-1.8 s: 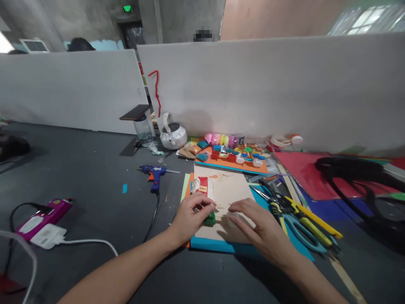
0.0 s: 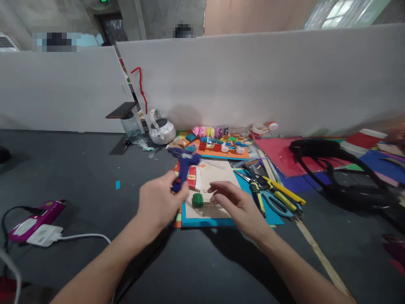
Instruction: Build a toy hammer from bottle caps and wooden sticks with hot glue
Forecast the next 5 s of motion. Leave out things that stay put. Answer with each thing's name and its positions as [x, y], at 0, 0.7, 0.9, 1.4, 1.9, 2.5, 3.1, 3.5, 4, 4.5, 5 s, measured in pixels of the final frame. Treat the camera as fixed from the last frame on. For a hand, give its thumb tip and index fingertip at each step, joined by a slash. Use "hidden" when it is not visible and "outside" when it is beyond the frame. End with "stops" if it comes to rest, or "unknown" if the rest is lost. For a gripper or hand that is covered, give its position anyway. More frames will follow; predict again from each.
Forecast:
blue hot glue gun: [185, 163] [241, 186] [233, 193] [220, 197] [217, 199] stops
left hand: [182, 181]/[175, 184] [195, 209]/[195, 193] [196, 205]/[197, 195] [191, 202]/[190, 194] stops
right hand: [215, 192]/[210, 186] [244, 193]/[228, 195] [239, 202]/[225, 206] [229, 210]/[220, 218] [226, 213]/[218, 221] [225, 213]/[218, 221] [225, 216]/[217, 221] [226, 218]/[219, 224] [226, 219]/[218, 224] [224, 216]/[216, 222] [223, 214]/[219, 224]

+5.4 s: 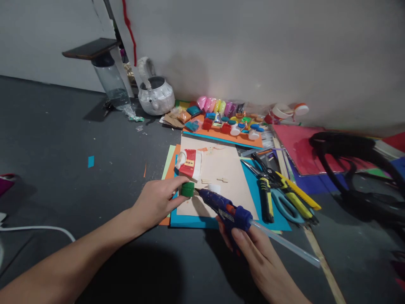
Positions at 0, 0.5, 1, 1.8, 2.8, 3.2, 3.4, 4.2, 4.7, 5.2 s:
blue hot glue gun: [228, 211] [227, 212] [227, 211] [226, 214] [226, 217] [227, 215] [226, 214] [227, 213] [225, 215] [247, 209]
right hand: [230, 224]/[216, 213] [235, 230]/[224, 215] [238, 232]/[226, 220] [237, 235]/[226, 221] [237, 233]/[226, 220] [238, 232]/[225, 221] [235, 232]/[225, 219] [235, 230]/[225, 216] [237, 231]/[225, 220] [251, 211]/[226, 218]

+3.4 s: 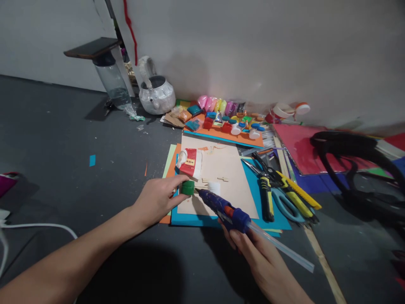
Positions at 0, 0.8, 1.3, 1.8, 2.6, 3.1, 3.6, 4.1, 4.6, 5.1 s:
blue hot glue gun: [227, 213] [227, 211] [226, 213] [246, 207] [238, 163] [183, 130] [214, 132] [219, 147] [185, 146] [176, 151]
flattened red and white paper cup: [189, 162] [189, 162] [189, 162] [189, 162] [189, 162] [189, 162] [191, 162] [188, 154] [161, 146] [154, 144]
left hand: [188, 193]/[190, 183] [187, 194]/[190, 183] [188, 193]/[189, 183] [187, 192]/[189, 181] [184, 196]/[189, 184] [149, 152]/[155, 166] [177, 172]/[177, 150] [177, 165]/[180, 148] [144, 149]/[151, 134] [133, 119]/[156, 134]
right hand: [236, 230]/[225, 217] [235, 229]/[225, 215] [237, 230]/[225, 219] [251, 209]/[226, 217] [239, 151]/[220, 169] [179, 122]/[171, 129] [212, 129]/[201, 136] [217, 144]/[209, 150] [181, 142]/[177, 147] [181, 153]/[179, 149]

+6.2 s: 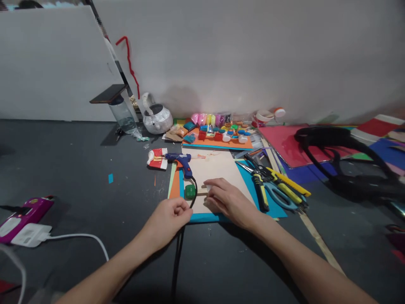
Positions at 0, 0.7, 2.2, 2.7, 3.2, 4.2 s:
blue hot glue gun: [182, 162] [178, 155] [174, 156] [174, 156] [169, 156] [189, 152]
green and white bottle caps joined by sticks: [201, 193] [200, 193] [202, 196] [190, 181] [138, 146] [136, 144]
left hand: [194, 212]/[187, 220] [153, 183]/[148, 192] [191, 203]/[190, 195] [177, 190]/[177, 181] [131, 161]/[123, 153] [130, 162]/[123, 155]
right hand: [208, 198]/[209, 201] [208, 198]/[208, 201] [227, 180]/[225, 184] [222, 173]/[221, 176] [166, 159]/[176, 168] [182, 163]/[189, 164]

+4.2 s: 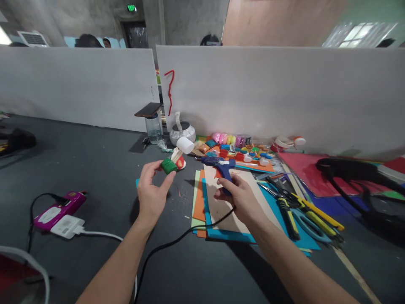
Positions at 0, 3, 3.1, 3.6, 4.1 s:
blue hot glue gun: [221, 168] hidden hidden [247, 214] [209, 175]
green and white bottle caps joined by sticks: [177, 155] [215, 175] [215, 174] [212, 171] [172, 150]
left hand: [172, 170]/[166, 163] [194, 196]/[197, 183] [194, 196]/[197, 183] [193, 191]/[191, 180] [164, 167]/[157, 162]

